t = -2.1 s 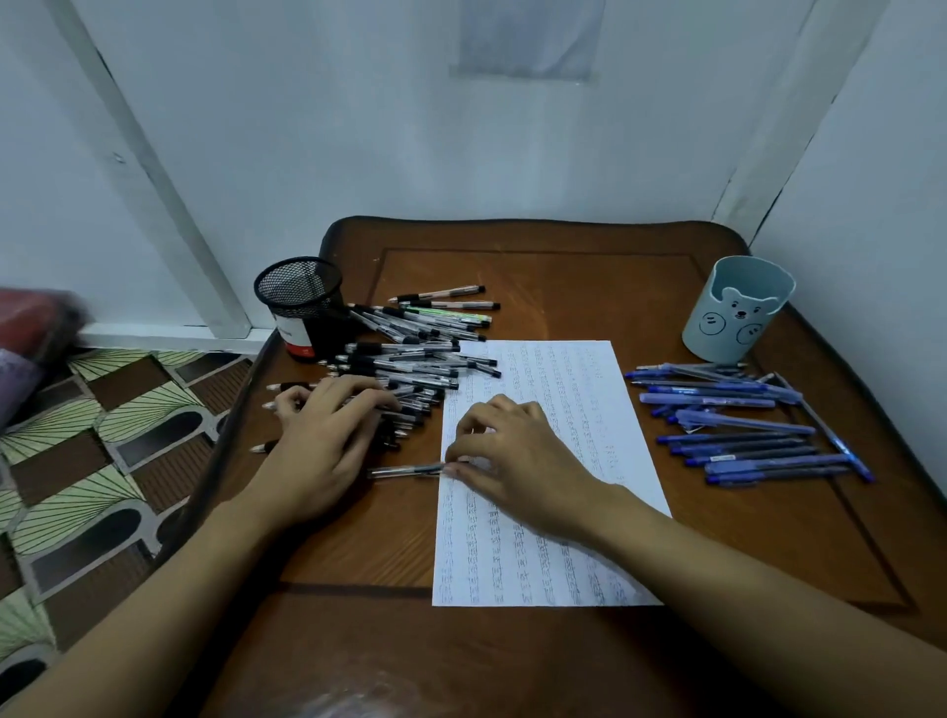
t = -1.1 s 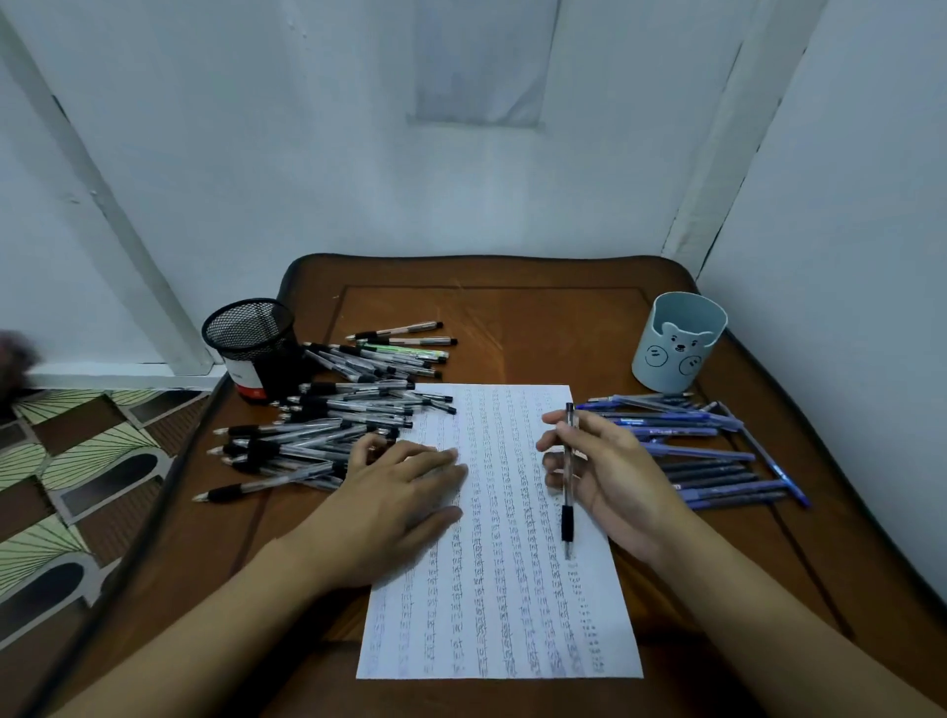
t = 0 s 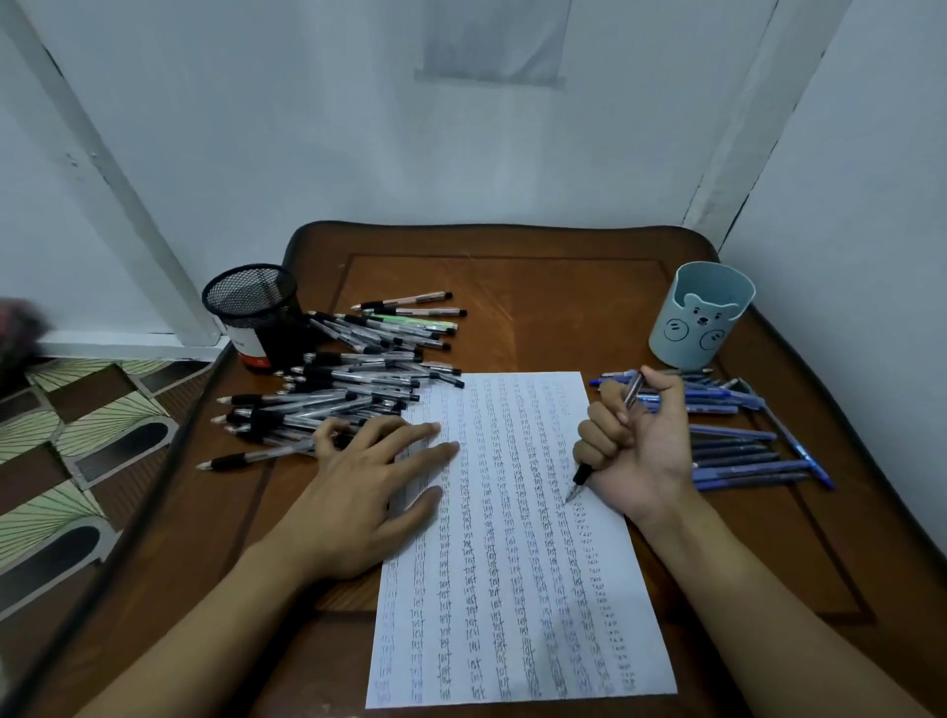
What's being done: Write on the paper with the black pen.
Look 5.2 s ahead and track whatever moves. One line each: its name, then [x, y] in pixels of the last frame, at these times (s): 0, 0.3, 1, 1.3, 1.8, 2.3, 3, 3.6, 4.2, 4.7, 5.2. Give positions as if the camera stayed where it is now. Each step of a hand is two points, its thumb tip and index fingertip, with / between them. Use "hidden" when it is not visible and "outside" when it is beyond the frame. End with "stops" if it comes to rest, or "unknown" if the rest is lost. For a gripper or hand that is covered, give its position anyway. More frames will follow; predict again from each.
white sheet of paper with writing: [507, 521] [508, 527] [487, 574] [489, 581] [480, 575] [476, 560] stops
clear pen with black grip: [607, 435] [629, 424] [629, 438] [622, 449] [619, 449] [616, 451] [620, 450] [620, 451] [621, 450] [642, 435] [602, 435]
left hand: [438, 483]/[457, 440] [439, 486]/[456, 442] [441, 512]/[458, 459] [439, 514]/[451, 467] [438, 524]/[442, 483] [446, 525]/[453, 471] [445, 523]/[451, 472] [445, 526]/[450, 473] [444, 525]/[448, 475] [444, 527]/[449, 474] [446, 519]/[455, 465]
right hand: [635, 367]/[629, 420] [680, 359]/[640, 401] [574, 423]/[588, 426] [561, 459]/[569, 456] [552, 468]/[563, 460] [552, 470]/[568, 467] [557, 470]/[578, 468] [559, 473]/[579, 470] [558, 468]/[581, 466] [584, 396]/[598, 447] [588, 384]/[588, 414]

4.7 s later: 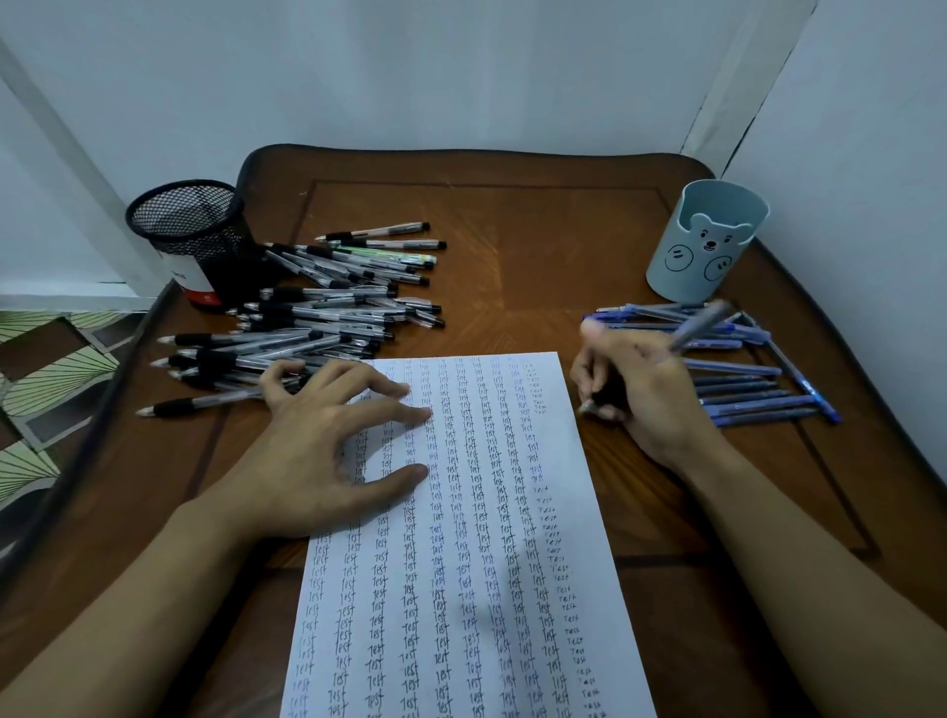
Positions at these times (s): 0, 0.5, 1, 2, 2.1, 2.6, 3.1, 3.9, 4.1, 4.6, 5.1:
clear pen with black grip: [658, 355] [611, 355] [502, 243] hidden hidden hidden [524, 261] stops
clear pen with black grip: [389, 243] [389, 243] [389, 243] [389, 243] [389, 243] [385, 210] [532, 261] [594, 368] [573, 355] [625, 387] [628, 379]
left hand: [423, 472]/[428, 416] [426, 464]/[435, 406] [424, 443]/[431, 408] [419, 422]/[423, 392] [413, 414]/[421, 385] [406, 411]/[417, 385] [410, 419]/[420, 390] [409, 434]/[418, 403] [408, 442]/[423, 406] stops
right hand: [581, 325]/[595, 383] [586, 310]/[585, 345] [523, 250]/[509, 246] [442, 221]/[434, 215] [432, 224]/[422, 216] [436, 201]/[432, 201] [595, 221]/[573, 235] [596, 311]/[560, 316] [576, 309]/[548, 353] [539, 411]/[547, 400] [547, 405]/[563, 402]

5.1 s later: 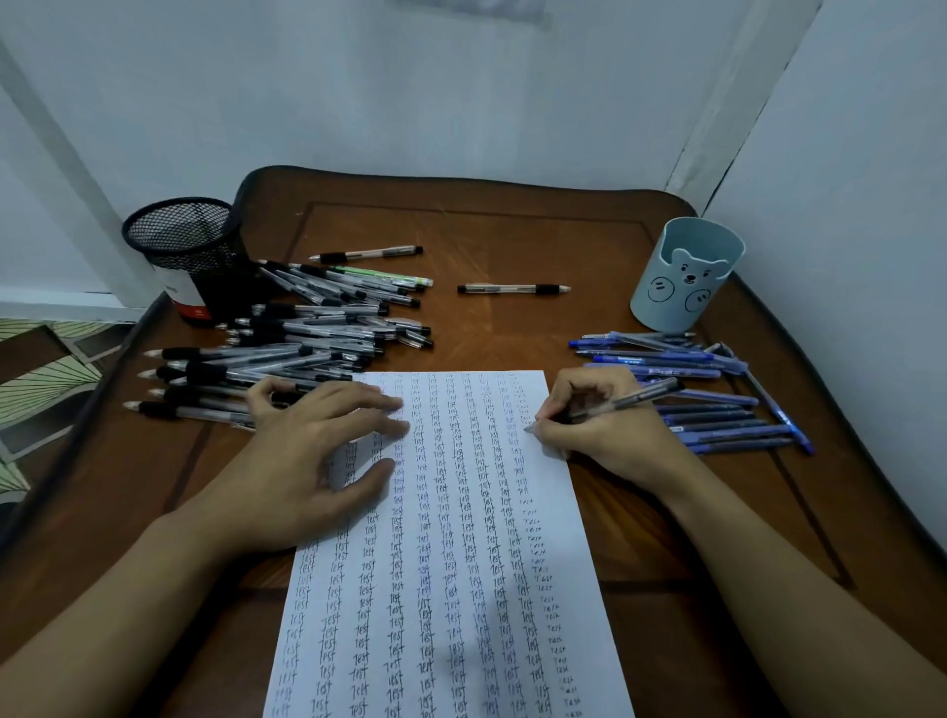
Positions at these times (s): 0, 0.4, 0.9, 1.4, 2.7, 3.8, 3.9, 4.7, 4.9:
clear pen with black grip: [610, 406] [606, 405] [608, 406] [605, 403] [615, 402] [609, 404] [609, 403] [631, 393] [636, 386]
right hand: [531, 429]/[547, 426] [530, 429]/[544, 428] [530, 431]/[547, 429] [534, 427]/[556, 424] [538, 425]/[561, 423] [539, 426]/[563, 423] [539, 425]/[564, 422] [551, 412]/[572, 419] [556, 389]/[575, 420]

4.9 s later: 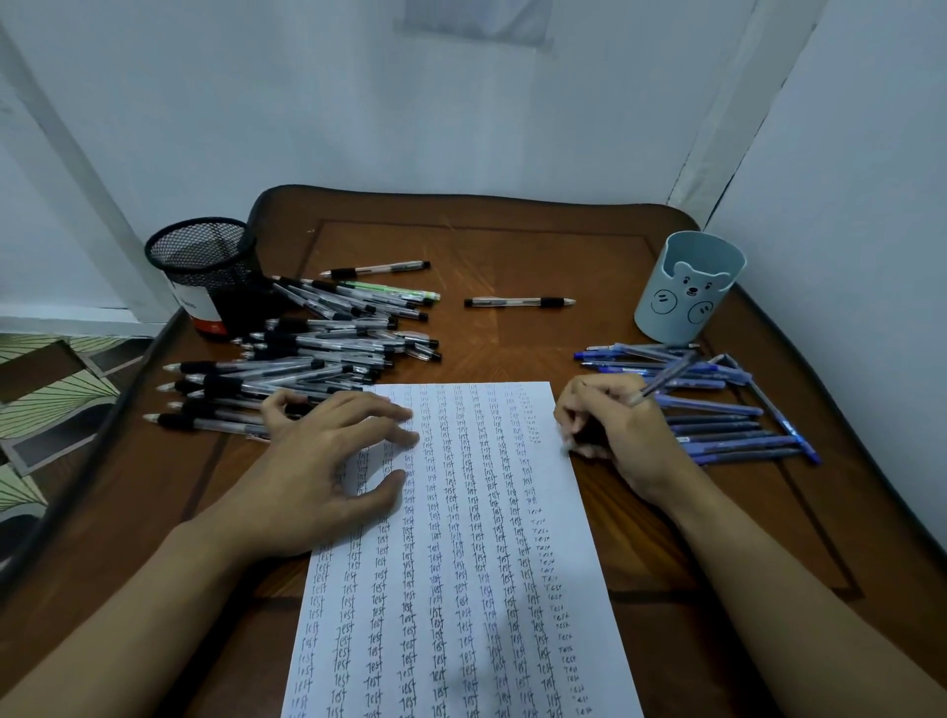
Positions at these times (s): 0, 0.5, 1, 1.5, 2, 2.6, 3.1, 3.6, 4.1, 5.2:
clear pen with black grip: [639, 395] [592, 399] [509, 251] [488, 276] [516, 280] stops
clear pen with black grip: [376, 269] [376, 269] [376, 269] [376, 269] [371, 269] [391, 281] [392, 278] [460, 268] [592, 376] [610, 386]
left hand: [403, 475]/[417, 442] [406, 462]/[427, 418] [410, 455]/[425, 417] [407, 453]/[416, 416] [408, 454]/[410, 421] [409, 457]/[411, 424] [407, 456]/[410, 424] [406, 461]/[411, 428] stops
right hand: [562, 399]/[581, 430] [578, 345]/[565, 385] [522, 262]/[512, 251] [506, 271]/[491, 270] [416, 273]/[404, 282] [427, 280]/[419, 279] [422, 283]/[412, 274] [528, 266]/[531, 247] [625, 312]/[597, 329] [550, 405]/[571, 401]

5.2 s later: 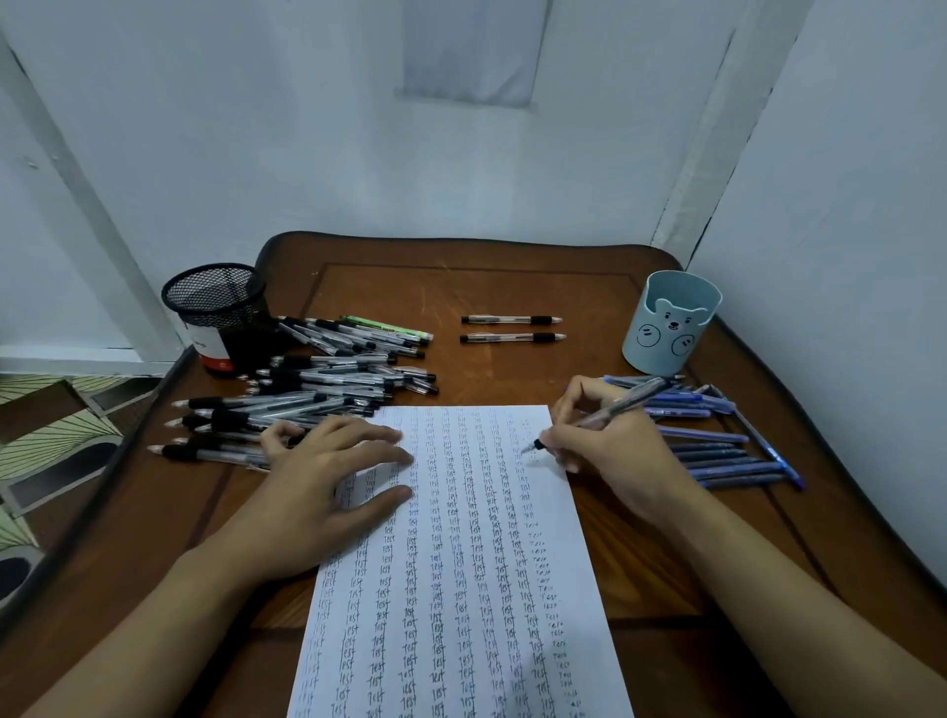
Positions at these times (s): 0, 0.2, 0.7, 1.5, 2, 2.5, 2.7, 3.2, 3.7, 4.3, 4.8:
right hand: [543, 435]/[563, 431] [551, 442]/[544, 445] [536, 457]/[551, 454] [539, 460]/[552, 461] [538, 458]/[553, 459] [541, 460]/[554, 460] [541, 461]/[554, 461] [539, 462]/[554, 462] [539, 459]/[560, 458] [542, 444]/[567, 456] [579, 373]/[556, 409]

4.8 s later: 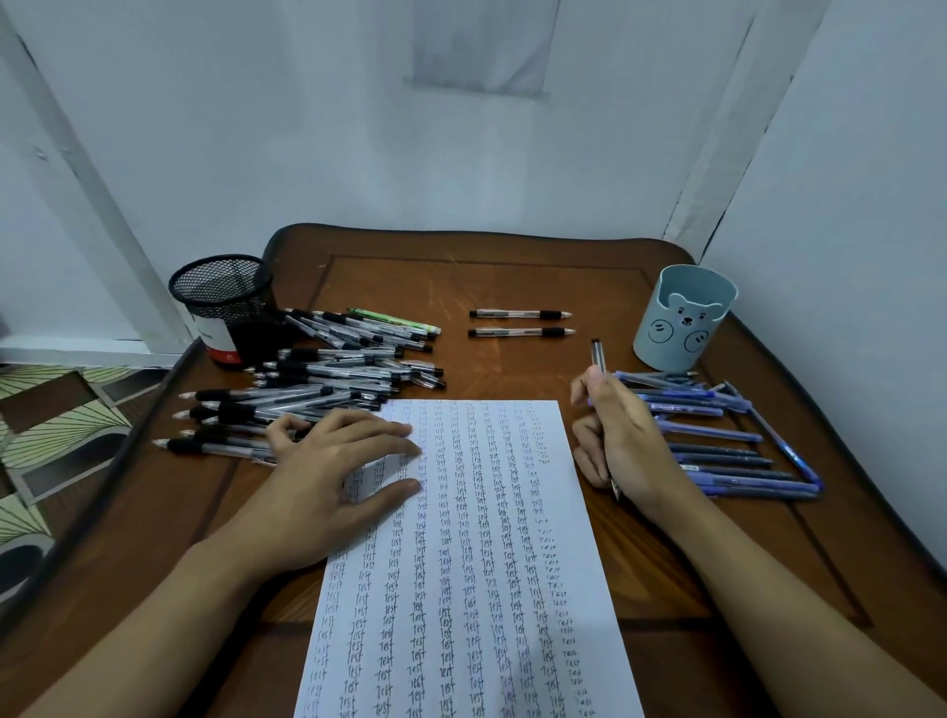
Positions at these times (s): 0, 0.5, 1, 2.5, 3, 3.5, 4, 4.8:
clear pen with black grip: [607, 416] [541, 331] [510, 340] [496, 329] stops
clear pen with black grip: [405, 376] [405, 376] [405, 376] [391, 371] [435, 330] [577, 371] [607, 465] [569, 449]
left hand: [415, 485]/[420, 452] [412, 475]/[424, 444] [405, 467]/[425, 439] [406, 465]/[423, 439] [405, 466]/[422, 439] [403, 467]/[422, 442] [403, 468]/[424, 439] [396, 480]/[421, 452]
right hand: [590, 368]/[566, 404] [522, 333]/[532, 336] [516, 340]/[499, 299] [419, 382]/[421, 373] [475, 325]/[466, 322] [634, 335]/[614, 344] [632, 384]/[615, 412] [608, 373]/[551, 404]

